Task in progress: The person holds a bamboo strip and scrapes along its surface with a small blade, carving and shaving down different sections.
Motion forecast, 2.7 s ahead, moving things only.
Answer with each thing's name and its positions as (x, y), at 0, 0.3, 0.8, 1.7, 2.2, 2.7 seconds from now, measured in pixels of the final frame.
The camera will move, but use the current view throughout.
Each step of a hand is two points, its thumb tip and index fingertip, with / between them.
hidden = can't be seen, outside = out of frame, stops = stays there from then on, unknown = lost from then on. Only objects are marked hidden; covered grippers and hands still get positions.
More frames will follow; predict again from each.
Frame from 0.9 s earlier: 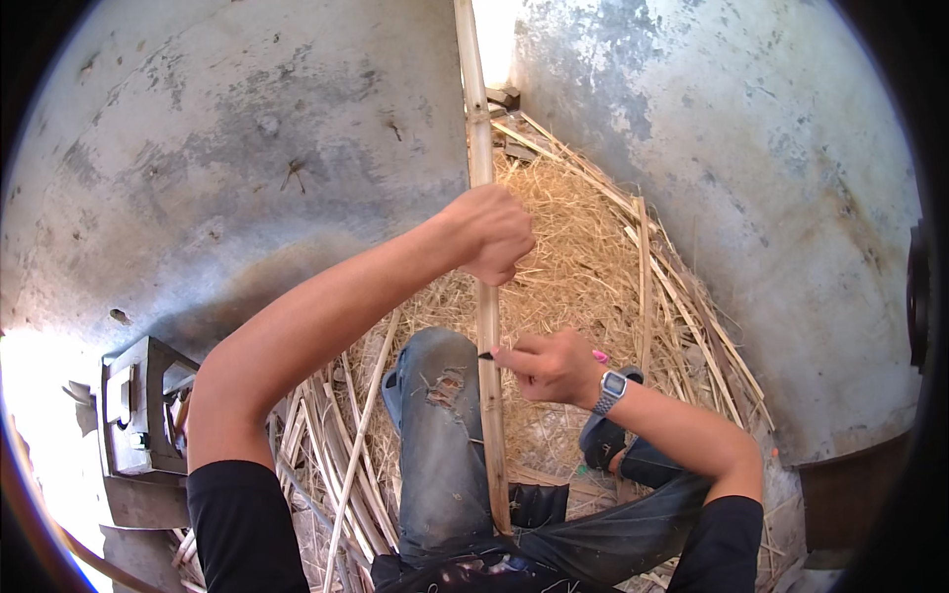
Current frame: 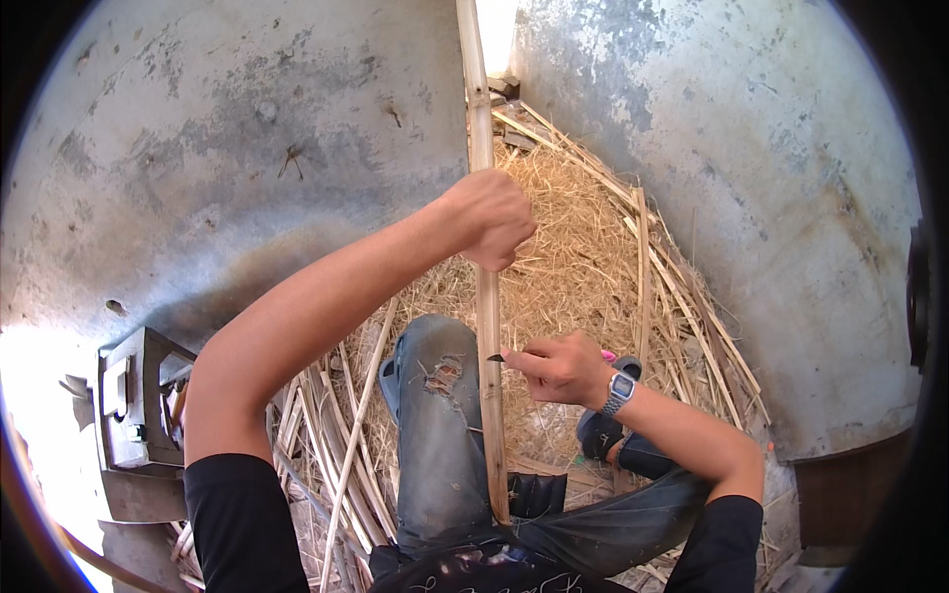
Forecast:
long bamboo strip: (486, 277) (487, 274) (477, 277) (418, 248) (447, 361) (478, 361)
small blade with pink handle: (516, 357) (517, 421) (525, 388) (529, 391) (614, 267) (562, 314)
left hand: (490, 240)/(481, 237) (489, 239)/(483, 236) (480, 242)/(468, 237) (417, 181)/(377, 202) (416, 420)/(403, 432) (466, 412)/(462, 429)
right hand: (528, 376)/(501, 364) (521, 415)/(507, 413) (502, 396)/(513, 387) (508, 402)/(520, 386) (604, 279)/(608, 276) (539, 328)/(554, 324)

